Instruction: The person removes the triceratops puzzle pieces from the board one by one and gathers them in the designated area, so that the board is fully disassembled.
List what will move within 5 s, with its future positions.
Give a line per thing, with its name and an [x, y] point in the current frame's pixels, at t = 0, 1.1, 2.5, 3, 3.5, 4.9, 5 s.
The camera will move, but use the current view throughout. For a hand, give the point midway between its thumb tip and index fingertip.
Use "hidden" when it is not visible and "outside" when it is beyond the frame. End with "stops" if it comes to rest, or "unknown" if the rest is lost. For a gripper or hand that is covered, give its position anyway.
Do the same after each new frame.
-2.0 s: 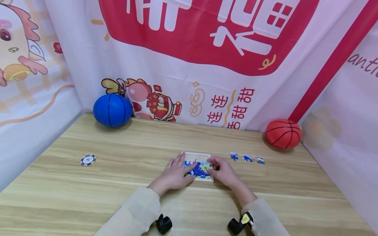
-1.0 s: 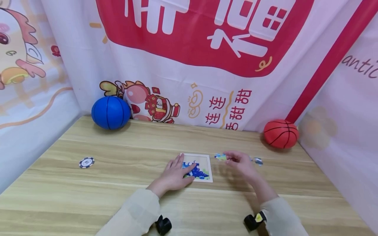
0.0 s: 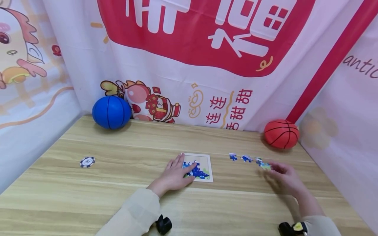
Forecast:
light blue and green puzzle piece: [265, 165] [263, 173] stops
right hand: [264, 165] [262, 172] [244, 156] [210, 160] [196, 166] stops

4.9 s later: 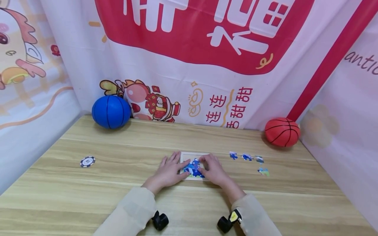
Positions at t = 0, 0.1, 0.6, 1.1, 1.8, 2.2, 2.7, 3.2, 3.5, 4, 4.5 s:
dark blue puzzle piece with white spots: [196, 163] [196, 163] [196, 163] [196, 162] [221, 155] [248, 158] [255, 167] [251, 169] stops
right hand: [196, 164] [196, 164] [195, 164] [195, 162] [221, 155] [248, 158] [254, 166] [250, 167] [250, 168] [252, 164] [249, 161]

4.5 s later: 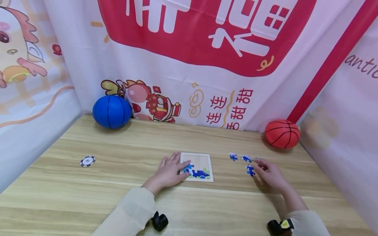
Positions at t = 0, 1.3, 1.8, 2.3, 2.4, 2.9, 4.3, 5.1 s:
sky blue puzzle piece: [189, 167] [189, 167] [189, 167] [188, 166] [188, 165] [189, 164] [205, 158] [242, 163]
right hand: [249, 162] [194, 160] [188, 165] [187, 166] [187, 165] [187, 164] [204, 158] [240, 164]

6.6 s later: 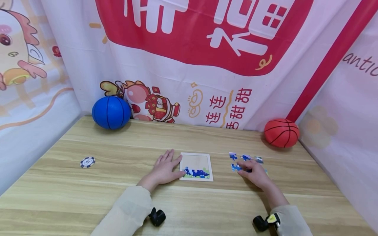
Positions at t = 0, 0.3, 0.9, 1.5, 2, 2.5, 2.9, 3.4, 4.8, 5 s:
blue and green corner puzzle piece: [205, 174] [205, 174] [205, 174] [205, 174] [205, 174] [205, 174] [205, 173] [205, 172] [269, 175] [272, 179]
right hand: [234, 165] [234, 165] [223, 162] [204, 172] [203, 174] [204, 174] [204, 173] [204, 172] [268, 175] [272, 179]

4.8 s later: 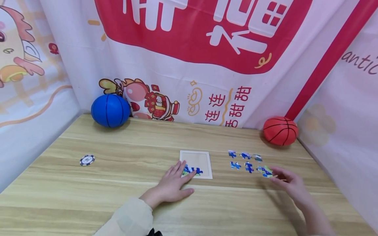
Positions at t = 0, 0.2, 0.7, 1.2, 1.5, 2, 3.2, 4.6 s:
blue and green corner puzzle piece: [268, 172] [270, 177] [268, 183] stops
right hand: [266, 173] [270, 177] [267, 183] [266, 183] [267, 182] [266, 175] [196, 170] [195, 170]

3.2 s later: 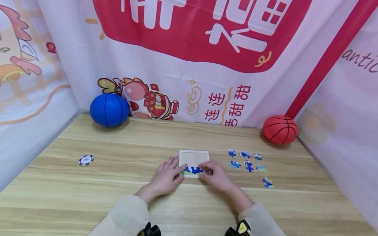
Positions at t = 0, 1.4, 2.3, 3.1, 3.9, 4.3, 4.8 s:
dark blue puzzle piece with green edge: [196, 170] [197, 170] [197, 170] [230, 168] [259, 180] [254, 182] [254, 182]
right hand: [196, 170] [194, 170] [194, 169] [228, 167] [258, 179] [253, 180] [252, 180]

